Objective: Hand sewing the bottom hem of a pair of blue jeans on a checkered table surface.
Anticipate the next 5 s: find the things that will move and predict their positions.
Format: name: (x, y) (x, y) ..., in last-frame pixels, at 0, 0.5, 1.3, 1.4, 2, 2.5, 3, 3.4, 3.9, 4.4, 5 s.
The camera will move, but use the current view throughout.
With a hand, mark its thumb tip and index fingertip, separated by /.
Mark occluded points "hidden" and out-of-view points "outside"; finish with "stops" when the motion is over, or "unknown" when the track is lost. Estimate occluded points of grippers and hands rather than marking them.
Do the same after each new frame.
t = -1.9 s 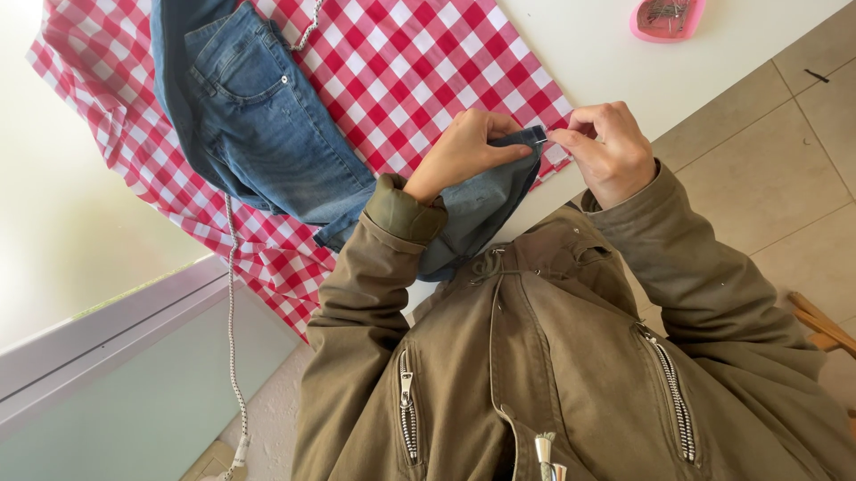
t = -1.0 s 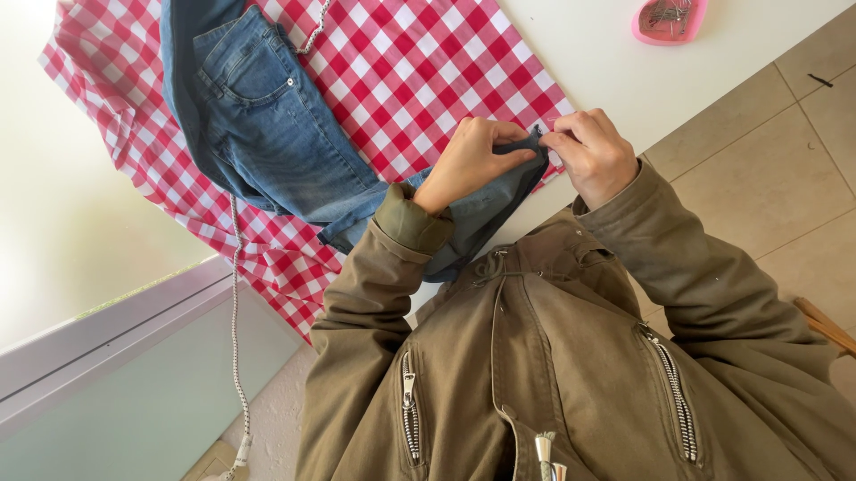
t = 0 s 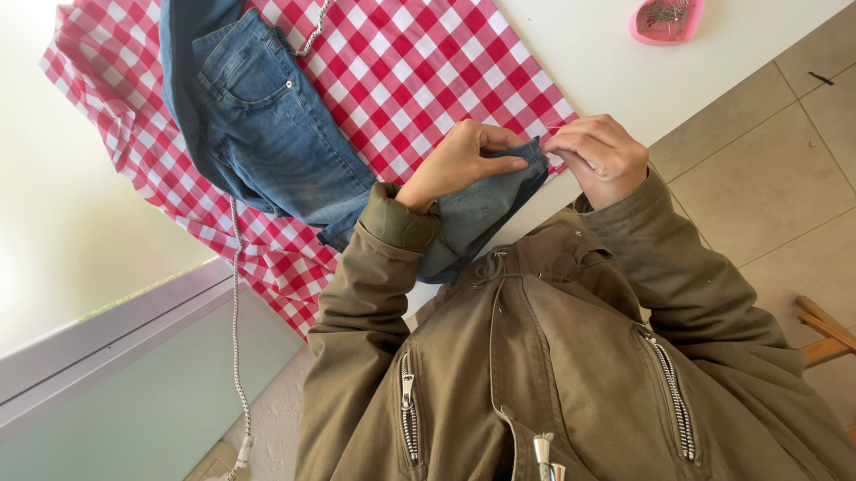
blue jeans: (313, 166) (315, 167) (319, 170) (319, 164) (320, 163) (315, 171) (300, 178) (382, 176) (362, 218) (345, 183) (339, 189)
sewing needle with white thread: (543, 146) (546, 146) (513, 183) (516, 224) (641, 223) (749, 223) hidden hidden hidden hidden (662, 161)
left hand: (524, 165)/(530, 153) (526, 166)/(531, 152) (526, 154)/(528, 142) (523, 150)/(527, 139) (522, 139)/(530, 130) (525, 141)/(532, 130) (479, 185)/(471, 169) (372, 276)/(365, 257) (355, 355)/(355, 340) (459, 134)/(434, 107) (485, 125)/(484, 112)
right hand: (553, 146)/(549, 139) (553, 145)/(553, 138) (512, 181)/(515, 177) (515, 237)/(519, 233) unknown

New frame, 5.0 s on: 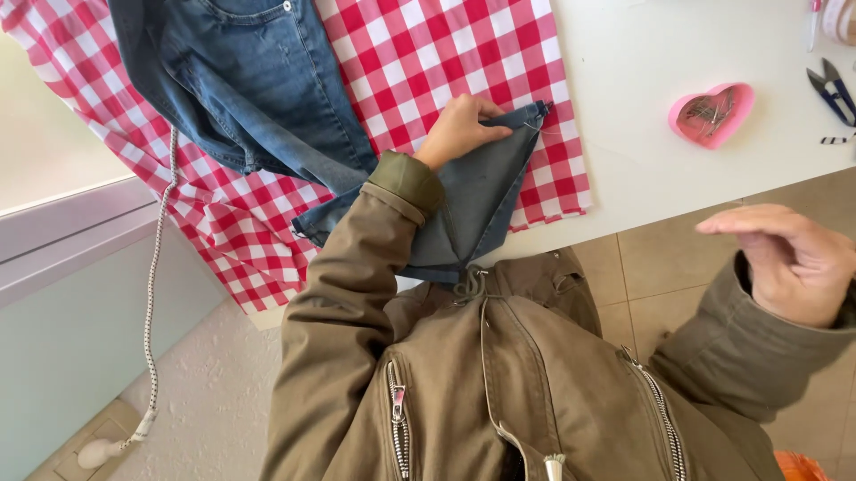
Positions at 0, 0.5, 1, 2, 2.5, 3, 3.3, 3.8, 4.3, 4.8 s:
sewing needle with white thread: (701, 227) (525, 119) (533, 125) (535, 121) (539, 123) (537, 124) (536, 124) (523, 132) (523, 172) (784, 344)
left hand: (507, 130)/(506, 115) (513, 131)/(509, 121) (515, 134)/(512, 124) (517, 135)/(511, 122) (515, 141)/(520, 129) (520, 142)/(524, 131) (520, 140)/(523, 130) (517, 136)/(520, 127) (526, 146)/(532, 136) (514, 131)/(523, 119)
right hand: (734, 208)/(717, 205) (536, 115)/(535, 109) (549, 119)/(544, 116) (545, 121)/(542, 115) (548, 120)/(547, 116) (546, 126)/(546, 119) (542, 128)/(547, 116) (526, 138)/(529, 131) (530, 194)/(526, 185) (777, 329)/(779, 314)

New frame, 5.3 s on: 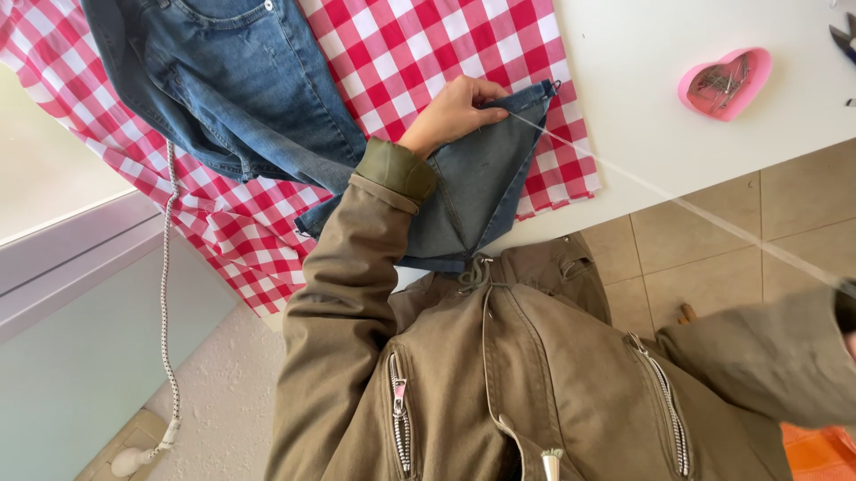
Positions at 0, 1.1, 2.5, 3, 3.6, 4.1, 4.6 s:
blue jeans: (324, 166) (320, 162) (318, 158) (318, 158) (313, 150) (315, 159) (315, 161)
sewing needle with white thread: (823, 277) (507, 109) (507, 116) (489, 135) (472, 192) (786, 349) (785, 388)
left hand: (503, 113)/(511, 100) (485, 124)/(483, 115) (492, 131)/(498, 115) (494, 132)/(501, 119) (491, 125)/(496, 112) (489, 121)/(499, 108) (491, 119)/(500, 106)
right hand: (806, 230)/(815, 230) (524, 102)/(519, 100) (519, 111)/(513, 107) (505, 128)/(506, 114) (489, 211)/(482, 206) (852, 430)/(812, 409) (822, 447)/(816, 443)

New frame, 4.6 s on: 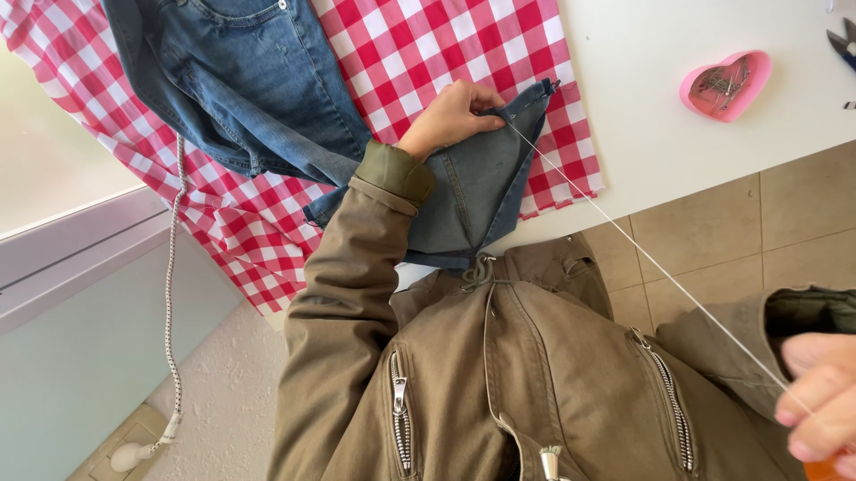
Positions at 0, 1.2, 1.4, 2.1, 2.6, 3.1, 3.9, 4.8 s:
sewing needle with white thread: (792, 395) (529, 117) (523, 116) (523, 109) (522, 109) (683, 240) (658, 173) (503, 116)
left hand: (500, 124)/(509, 111) (502, 130)/(512, 116) (502, 129)/(513, 114) (525, 105)/(519, 99) (514, 107)/(510, 106) (491, 97)/(491, 92) (493, 113)/(497, 98) (485, 124)/(480, 114)
right hand: (829, 456)/(823, 452) (539, 116)/(551, 97) (533, 115)/(539, 109) (529, 113)/(537, 97) (533, 107)/(540, 104) (721, 231)/(716, 231) (682, 187)/(694, 186) (514, 111)/(513, 107)

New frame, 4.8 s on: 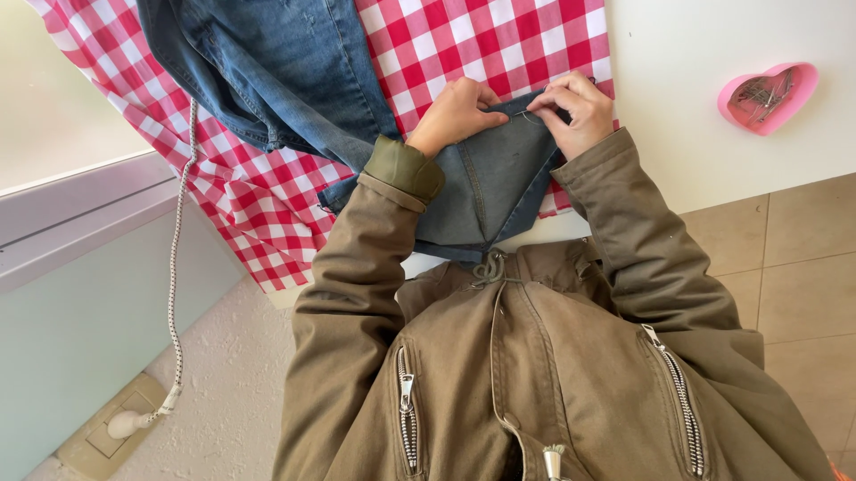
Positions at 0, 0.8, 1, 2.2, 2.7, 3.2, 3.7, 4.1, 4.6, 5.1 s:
sewing needle with white thread: (524, 112) (525, 109) (526, 110) (530, 112) (534, 113) (533, 112) (527, 112) (519, 118) (573, 288) (758, 300)
left hand: (503, 119)/(499, 108) (504, 119)/(499, 107) (502, 120)/(500, 107) (509, 128)/(512, 117) (509, 128)/(510, 116) (509, 128)/(514, 118) (514, 126)/(517, 116) (512, 122)/(516, 113) (501, 111)/(511, 96) (498, 111)/(506, 96)
right hand: (536, 108)/(536, 104) (535, 105)/(535, 99) (537, 107)/(537, 100) (537, 110)/(538, 102) (542, 108)/(541, 101) (540, 108)/(540, 101) (533, 115)/(537, 102) (519, 123)/(524, 115) (619, 352)/(624, 339) (796, 340)/(767, 347)

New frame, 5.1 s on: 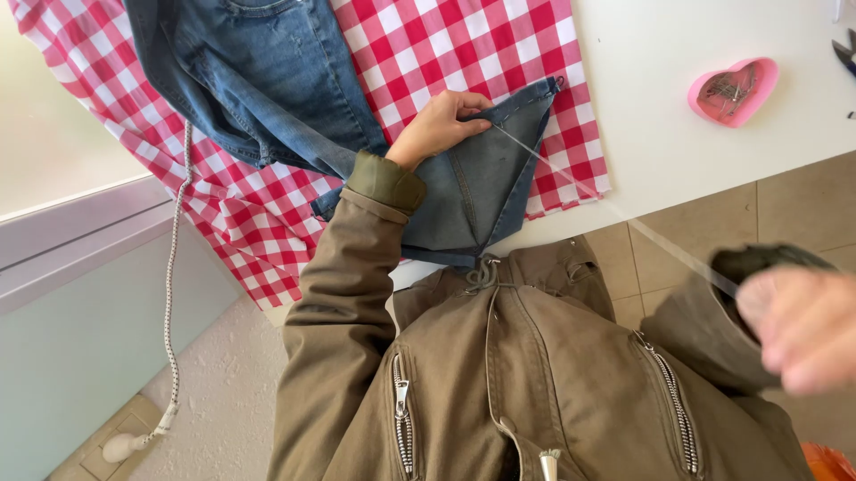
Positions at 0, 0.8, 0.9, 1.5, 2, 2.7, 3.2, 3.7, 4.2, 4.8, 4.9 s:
sewing needle with white thread: (742, 294) (491, 120) (491, 119) (491, 122) (499, 117) (499, 122) (501, 120) (504, 119) (498, 115) (483, 147) (487, 155)
left hand: (487, 122)/(495, 106) (470, 133)/(468, 122) (470, 133)/(468, 122) (475, 130)/(476, 117) (478, 131)/(480, 123) (486, 138)/(491, 126) (486, 137)/(491, 126) (486, 137)/(490, 126) (486, 134)/(488, 120) (485, 151)/(493, 138) (489, 156)/(496, 141)
right hand: (781, 332)/(754, 340) (505, 117)/(506, 109) (507, 116)/(507, 109) (501, 118)/(498, 112) (507, 114)/(507, 104) (506, 120)/(503, 112) (507, 118)/(507, 111) (511, 114)/(511, 109) (505, 118)/(504, 105) (496, 161)/(490, 155) (501, 172)/(492, 164)

